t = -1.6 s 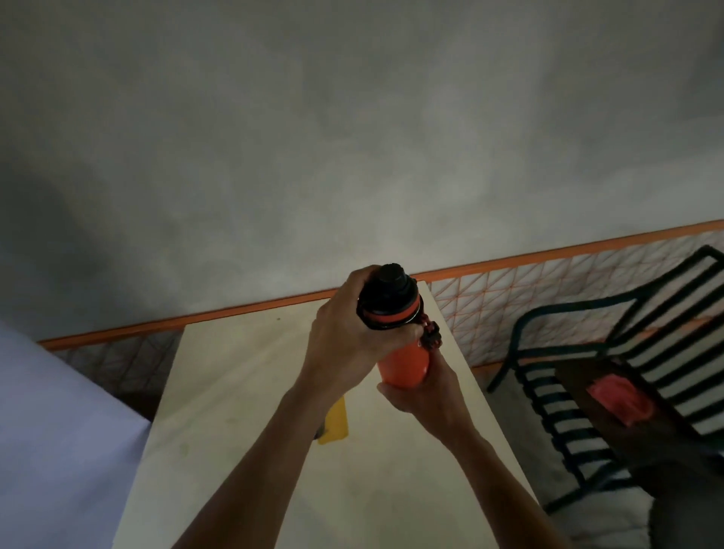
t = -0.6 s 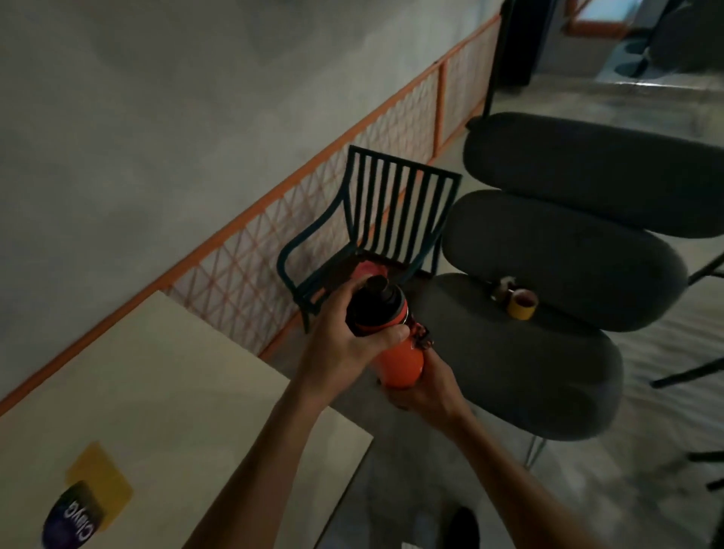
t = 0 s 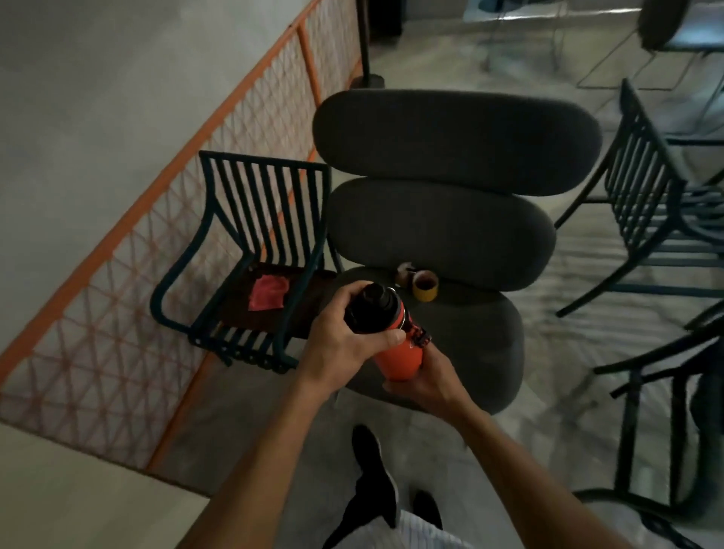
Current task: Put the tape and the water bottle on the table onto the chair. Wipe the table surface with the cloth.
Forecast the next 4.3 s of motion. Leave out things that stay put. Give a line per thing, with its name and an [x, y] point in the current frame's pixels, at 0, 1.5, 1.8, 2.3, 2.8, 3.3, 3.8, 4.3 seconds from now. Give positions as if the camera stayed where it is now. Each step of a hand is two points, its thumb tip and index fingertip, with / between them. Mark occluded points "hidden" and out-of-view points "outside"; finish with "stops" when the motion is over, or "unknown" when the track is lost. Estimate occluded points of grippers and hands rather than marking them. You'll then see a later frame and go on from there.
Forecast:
orange water bottle with black lid: [388, 333] [471, 278] [466, 279] [456, 285] [462, 285] stops
left hand: [401, 336]/[377, 286] [474, 263]/[474, 239] [468, 263]/[469, 240] [460, 264]/[461, 237] [447, 263]/[440, 234] [389, 292]/[373, 273] [291, 347]/[271, 331] [249, 349]/[233, 340]
right hand: [384, 385]/[400, 333] [456, 264]/[463, 264] [453, 266]/[462, 264] [445, 282]/[465, 283] [452, 293]/[476, 292] [411, 300]/[419, 297] [318, 333]/[327, 322] [271, 325]/[278, 314]

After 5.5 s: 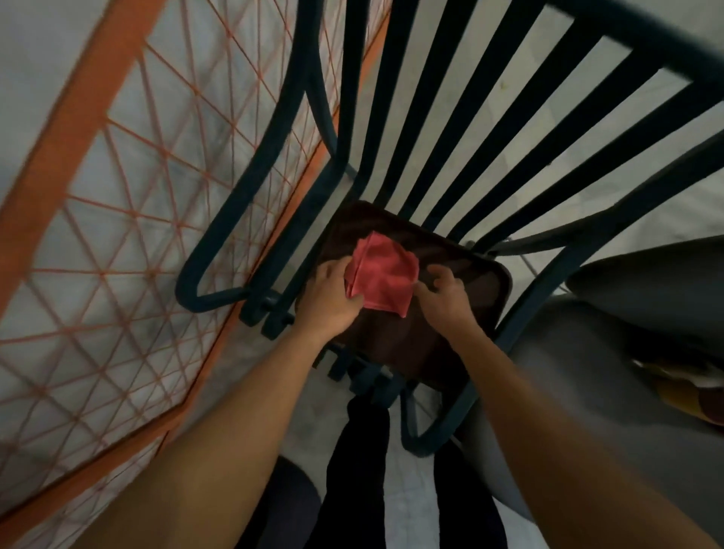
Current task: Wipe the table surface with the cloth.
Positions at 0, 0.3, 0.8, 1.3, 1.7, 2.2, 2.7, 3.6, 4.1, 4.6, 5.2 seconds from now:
red cloth: [384, 274] [388, 271] [391, 281] [395, 280] [410, 302] [489, 510] outside outside outside outside outside
left hand: [367, 292]/[352, 255] [382, 271]/[369, 232] [376, 268]/[373, 263] [370, 276]/[368, 275] [382, 313]/[379, 299] outside outside outside outside outside outside
right hand: [412, 282]/[430, 268] [405, 266]/[420, 260] [405, 265]/[406, 267] [414, 283]/[422, 265] [449, 326]/[448, 309] outside/[596, 496] outside outside outside outside outside

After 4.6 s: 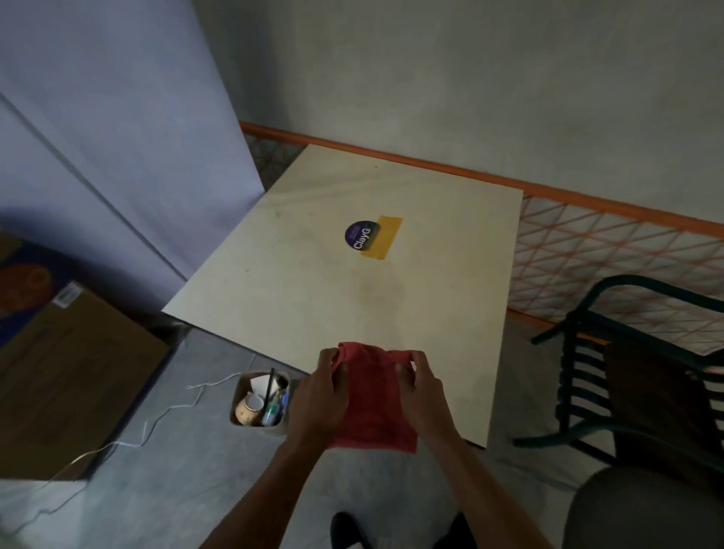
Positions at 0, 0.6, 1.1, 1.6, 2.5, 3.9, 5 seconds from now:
red cloth: [372, 396] [290, 342] [277, 295] [282, 288] [324, 246] [284, 305] [271, 286]
left hand: [342, 363]/[336, 349] [259, 318]/[258, 313] [257, 268]/[258, 265] [267, 270]/[269, 258] [339, 245]/[341, 230] [294, 313]/[307, 298] [285, 289]/[292, 275]
right hand: [399, 363]/[400, 362] [309, 309]/[311, 309] [300, 277]/[301, 275] [310, 283]/[312, 275] [342, 289]/[352, 277] [348, 294]/[358, 280] [353, 332]/[364, 312]

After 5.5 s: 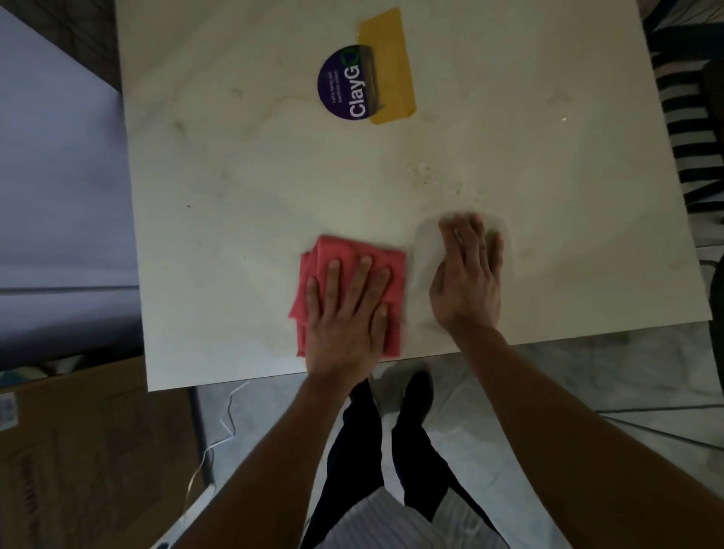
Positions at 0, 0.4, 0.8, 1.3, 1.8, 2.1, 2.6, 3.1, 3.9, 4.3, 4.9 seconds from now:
red cloth: [350, 298] [227, 269] [294, 278] [181, 268] [303, 218] [223, 217] [369, 206] [366, 205] [375, 165] [444, 221] [444, 179]
left hand: [380, 308]/[376, 269] [255, 262]/[238, 228] [322, 287]/[318, 249] [204, 261]/[188, 230] [329, 225]/[328, 189] [247, 217]/[240, 182] [403, 216]/[402, 177] [313, 228]/[295, 204] stops
right hand: [450, 261]/[452, 221] [449, 263]/[451, 220] [450, 263]/[452, 222] [424, 248]/[438, 216] [427, 249]/[441, 218] [420, 247]/[436, 215] [417, 246]/[436, 220] [432, 242]/[441, 211] [352, 162]/[360, 128] [420, 223]/[436, 186] [421, 183]/[443, 153]

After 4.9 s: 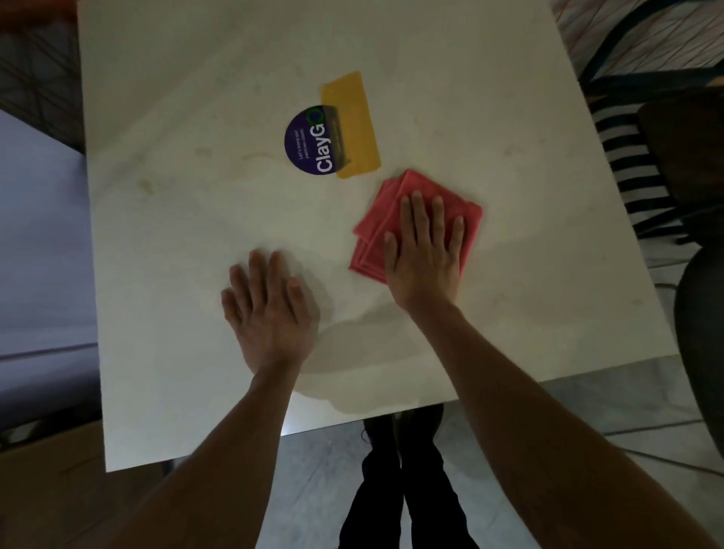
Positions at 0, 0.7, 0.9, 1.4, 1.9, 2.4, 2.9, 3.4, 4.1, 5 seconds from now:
red cloth: [416, 230] [417, 269] [405, 292] [382, 322] [406, 297] [481, 298] [486, 169] [464, 219] [477, 222] [572, 175]
left hand: [289, 285]/[271, 260] [293, 285]/[275, 258] [289, 288]/[272, 261] [289, 285]/[274, 257] [284, 291]/[270, 265] [359, 244]/[344, 216] [387, 211]/[369, 181] [384, 209]/[367, 182] [381, 210]/[366, 182] [447, 216]/[436, 185]
right hand: [393, 236]/[413, 205] [389, 274]/[413, 242] [379, 299]/[402, 267] [351, 330]/[374, 290] [381, 305]/[400, 269] [454, 298]/[485, 263] [460, 171]/[484, 139] [440, 227]/[455, 190] [455, 228]/[472, 195] [555, 173]/[577, 145]

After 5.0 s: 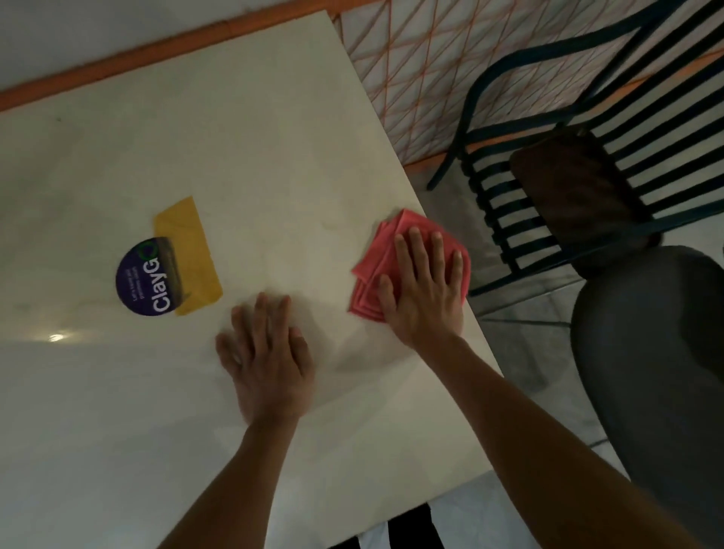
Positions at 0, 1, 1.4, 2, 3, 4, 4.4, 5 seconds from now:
red cloth: [409, 268] [352, 249] [334, 205] [305, 96] [313, 129] [235, 80] [203, 100] [290, 58]
left hand: [291, 335]/[278, 302] [287, 331]/[273, 305] [185, 220]/[168, 202] [190, 208]/[171, 191] [187, 207]/[170, 193] [196, 209]/[175, 191] [189, 209]/[169, 193] [189, 211]/[173, 191]
right hand: [387, 276]/[408, 240] [326, 261]/[348, 222] [310, 218]/[328, 179] [281, 106]/[291, 78] [286, 136]/[299, 105] [200, 85]/[211, 57] [168, 113]/[166, 86] [262, 60]/[268, 32]

